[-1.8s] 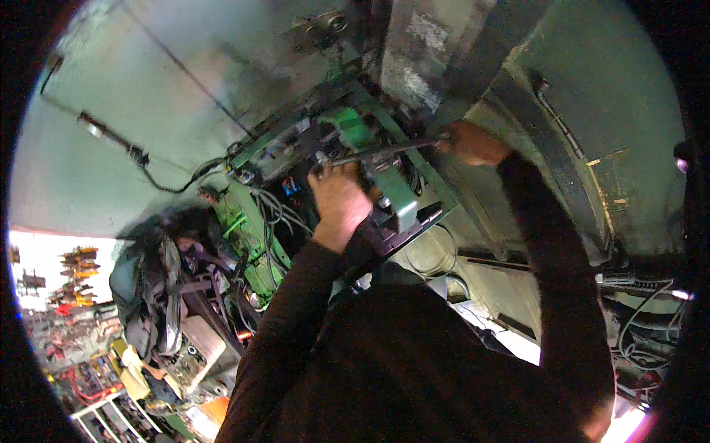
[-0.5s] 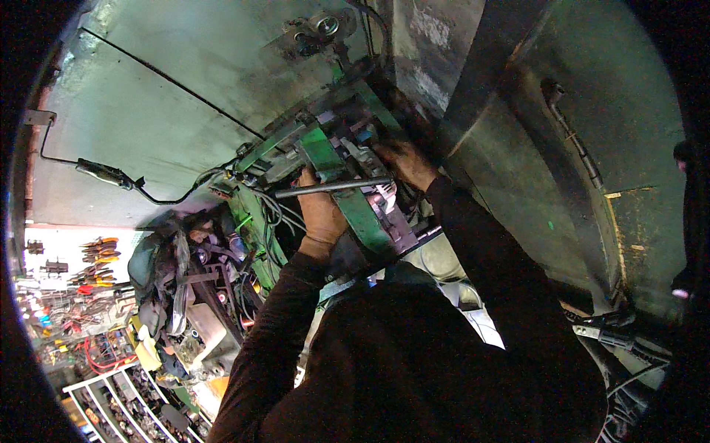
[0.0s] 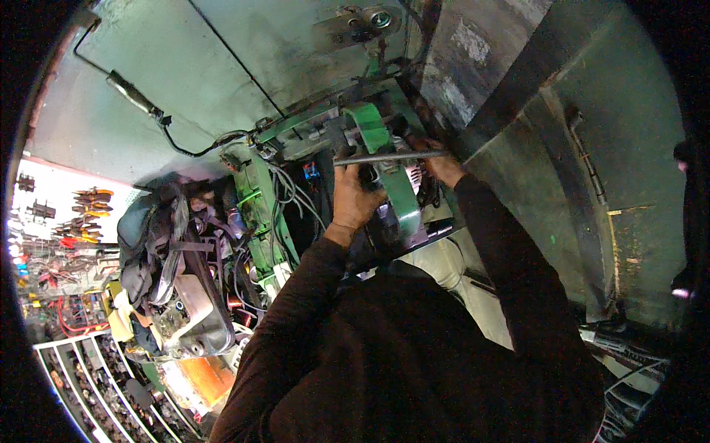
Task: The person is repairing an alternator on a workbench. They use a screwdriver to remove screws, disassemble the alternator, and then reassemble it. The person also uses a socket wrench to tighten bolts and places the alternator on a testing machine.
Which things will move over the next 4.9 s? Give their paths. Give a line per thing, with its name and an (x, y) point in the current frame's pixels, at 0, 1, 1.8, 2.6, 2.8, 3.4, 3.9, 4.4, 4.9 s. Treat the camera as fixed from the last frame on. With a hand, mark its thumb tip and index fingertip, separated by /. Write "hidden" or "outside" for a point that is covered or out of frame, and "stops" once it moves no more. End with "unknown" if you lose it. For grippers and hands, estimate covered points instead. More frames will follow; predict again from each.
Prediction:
silver alternator: (390, 179) (390, 183) (397, 178) (394, 181) (397, 182) (395, 181) (399, 183) (397, 177) (402, 165)
steel T-handle of the clamp screw: (388, 157) (402, 159) (403, 157) (402, 166) (401, 153) (400, 153) (408, 168) (387, 146) (404, 155)
left hand: (385, 189)/(365, 150) (401, 180)/(375, 146) (405, 176)/(377, 143) (406, 181)/(384, 146) (409, 183)/(387, 145) (405, 182)/(383, 143) (409, 181)/(386, 146) (413, 185)/(387, 149) (421, 183)/(392, 147)
right hand: (409, 140)/(406, 140) (468, 156)/(464, 143) (432, 197)/(401, 185) (441, 203)/(420, 185) (438, 176)/(430, 156) (458, 178)/(433, 155) (424, 172)/(424, 139) (391, 162)/(409, 148) (435, 158)/(407, 153)

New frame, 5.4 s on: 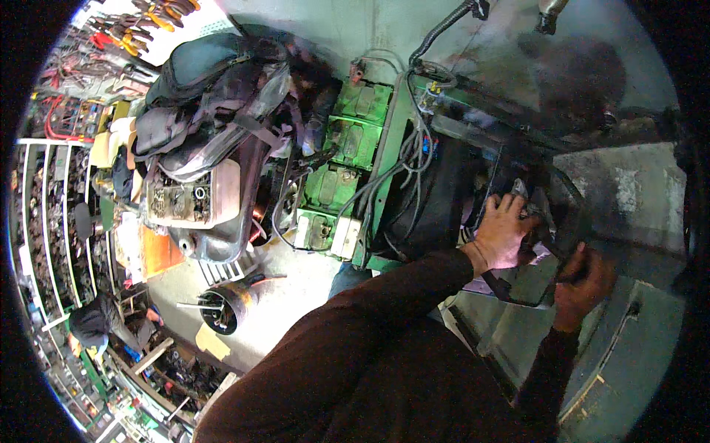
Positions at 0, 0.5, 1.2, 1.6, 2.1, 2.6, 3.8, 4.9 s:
silver alternator: (529, 224) (527, 238) (527, 237) (527, 232) (524, 237) (526, 233) (518, 234) (518, 234)
steel T-handle of the clamp screw: (569, 260) (563, 263) (581, 277) (572, 283) (558, 259) (565, 259) (564, 234) (564, 234)
metal jumper clamp with black cable: (550, 13) (550, 13) (550, 13) (550, 13) (550, 13) (550, 13) outside (462, 139)
left hand: (523, 257)/(534, 221) (520, 257)/(534, 217) (520, 255)/(529, 215) (520, 258)/(529, 219) (524, 259)/(531, 220) (514, 252)/(530, 210) outside (476, 166)/(472, 153)
right hand: (582, 247)/(583, 253) (572, 281)/(584, 258) (573, 275)/(574, 257) (577, 251)/(581, 256) (579, 252)/(585, 258) (559, 251)/(583, 243) (441, 327)/(449, 325) (433, 325)/(441, 324)

